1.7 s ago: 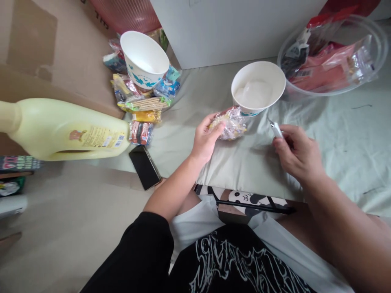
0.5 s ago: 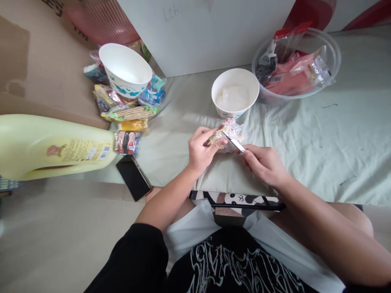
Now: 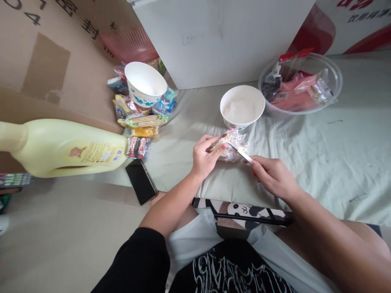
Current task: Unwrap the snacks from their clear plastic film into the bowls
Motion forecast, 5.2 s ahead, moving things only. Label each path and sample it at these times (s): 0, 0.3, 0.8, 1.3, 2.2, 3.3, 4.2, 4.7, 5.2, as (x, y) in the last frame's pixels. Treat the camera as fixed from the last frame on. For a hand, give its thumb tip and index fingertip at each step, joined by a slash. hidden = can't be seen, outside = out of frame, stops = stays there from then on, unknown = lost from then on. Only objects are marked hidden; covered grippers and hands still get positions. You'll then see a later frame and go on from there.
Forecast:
white utility knife: (243, 154) (243, 155) (274, 139) (280, 141) stops
clear plastic film sheet: (231, 145) (217, 134) (232, 163) (246, 161) (235, 159) (245, 179) (234, 161) (232, 167) (225, 167)
red-brown snack packet: (225, 145) (213, 133) (229, 165) (241, 155) (235, 165) (244, 183) (261, 163) (291, 151) (367, 37)
yellow snack packet with black stripe: (233, 148) (223, 138) (238, 158) (249, 162) (253, 157) (258, 166) (252, 144) (272, 140) outside
left hand: (228, 144)/(225, 137) (207, 132)/(206, 134) (218, 140)/(217, 141) (210, 151)/(220, 148) (219, 148)/(219, 156) (233, 164)/(230, 171) (216, 143)/(224, 154) (200, 145)/(198, 159) (200, 143)/(198, 157)
right hand: (249, 161)/(247, 172) (250, 162)/(247, 169) (281, 143)/(276, 137) (276, 157)/(268, 156) (290, 154)/(285, 145) (257, 169)/(260, 167) (249, 179)/(252, 147) (314, 152)/(277, 141) (318, 49)/(363, 28)

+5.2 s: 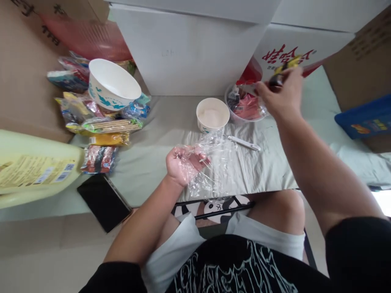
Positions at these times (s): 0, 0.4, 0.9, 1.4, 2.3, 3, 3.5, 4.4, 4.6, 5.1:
clear plastic film sheet: (210, 165) (200, 161) (203, 157) (202, 157) (217, 169) (226, 157) (224, 153) (222, 145) (225, 147) (222, 150)
red-brown snack packet: (276, 81) (248, 94) stops
yellow snack packet with black stripe: (290, 65) (278, 74) (272, 91) (264, 96) stops
left hand: (185, 146)/(184, 160) (189, 142)/(184, 160) (196, 147)/(187, 160) (192, 151)/(186, 162) (185, 143)/(194, 152) (211, 153)/(206, 145) (189, 143)/(201, 152) (182, 146)/(190, 152) (177, 143)/(195, 154) (193, 146)/(192, 136)
right hand: (257, 82)/(274, 75) (276, 83)/(285, 62) (271, 88)/(279, 91) (254, 102)/(263, 98) (238, 156)/(240, 160) (242, 147)/(245, 154) (265, 135)/(256, 152) (273, 142)/(259, 149) (281, 141)/(263, 149) (247, 144)/(259, 125)

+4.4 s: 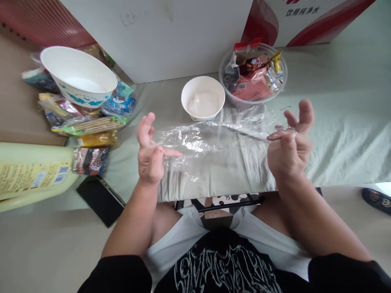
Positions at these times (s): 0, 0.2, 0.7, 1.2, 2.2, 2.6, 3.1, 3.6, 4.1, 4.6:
clear plastic film sheet: (211, 142) (212, 145) (216, 146) (211, 155) (210, 147) (211, 145) (212, 144) (211, 149) (214, 165) (207, 169)
left hand: (157, 148)/(174, 151) (146, 146)/(176, 155) (178, 143)/(180, 130) (179, 149)/(185, 138) (188, 153)/(215, 146) (201, 151)/(198, 162) (195, 156)/(191, 146) (196, 151)/(202, 148) (202, 167)/(197, 169) (194, 143)/(191, 147)
right hand: (284, 135)/(265, 143) (297, 134)/(270, 144) (250, 136)/(268, 109) (261, 132)/(269, 116) (224, 141)/(227, 146) (229, 148)/(235, 127) (237, 152)/(230, 159) (226, 159)/(221, 145) (233, 166)/(232, 171) (220, 160)/(223, 138)

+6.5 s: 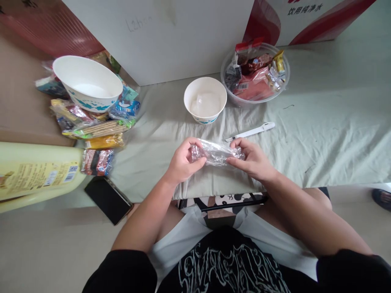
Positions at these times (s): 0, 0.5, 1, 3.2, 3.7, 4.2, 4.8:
clear plastic film sheet: (216, 153) (225, 142) (220, 159) hidden hidden hidden (206, 104)
film-wrapped biscuit pack with green ends: (100, 129) (100, 129) (100, 129) (78, 142) (70, 154) (183, 164) (229, 157)
film-wrapped orange-yellow snack: (104, 142) (104, 142) (104, 142) (91, 151) (128, 137) (191, 155) (162, 128)
white paper bowl with teal pattern: (88, 82) (88, 82) (88, 82) (81, 98) (87, 105) stops
left hand: (207, 158)/(200, 148) (205, 153)/(201, 151) (215, 153)/(218, 153) unknown
right hand: (224, 160)/(232, 150) (231, 154)/(239, 158) (224, 156)/(222, 156) (111, 152)/(87, 125) (140, 151)/(119, 108) (201, 176)/(212, 146) (231, 165)/(229, 144)

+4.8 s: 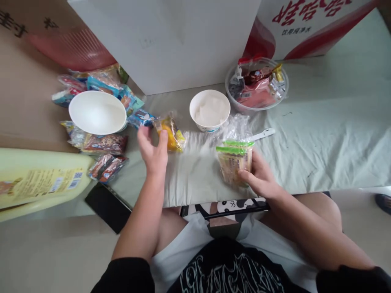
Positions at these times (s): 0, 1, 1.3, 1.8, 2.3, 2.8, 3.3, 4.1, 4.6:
white utility knife: (261, 135) (246, 144) (255, 166) (233, 194) (234, 172) (234, 163) (240, 156) (231, 159) (226, 158)
film-wrapped biscuit pack with green ends: (235, 161) (199, 153) (196, 161) (211, 165) (210, 166) (212, 163) (214, 151) (212, 147) (211, 147)
left hand: (165, 131)/(156, 128) (190, 140)/(186, 132) (188, 141)/(196, 137) (206, 148)/(206, 144) (201, 152)/(207, 147) (207, 151)/(210, 148) (224, 167)/(222, 159) (219, 160)/(217, 160) (216, 160)/(215, 160)
right hand: (237, 169)/(234, 148) (254, 143)/(249, 139) (244, 158)/(243, 156) (223, 188)/(213, 176) (226, 170)/(220, 174) (224, 164)/(226, 172) (225, 159)/(227, 166) (229, 163)/(228, 164) (225, 162)/(225, 162)

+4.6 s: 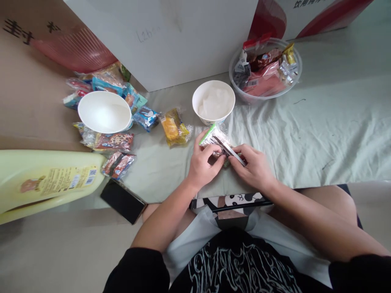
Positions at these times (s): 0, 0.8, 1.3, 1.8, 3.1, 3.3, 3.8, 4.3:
white utility knife: (231, 152) (240, 150) (268, 125) (286, 119) stops
film-wrapped biscuit pack with green ends: (215, 141) (189, 130) (218, 150) (214, 151) (212, 152) (212, 152) (221, 143) (227, 132)
left hand: (221, 154)/(220, 154) (195, 139)/(185, 138) (215, 153)/(201, 134) (186, 144)/(186, 131) (190, 136)/(189, 139) (182, 136)/(183, 139) (174, 130)/(174, 138) (171, 133)/(173, 134)
right hand: (230, 156)/(230, 155) (235, 156)/(233, 156) (266, 131)/(265, 124) (242, 163)/(234, 164) (241, 154)/(241, 150) (248, 148)/(248, 152) (269, 130)/(269, 136) (288, 122)/(284, 128)

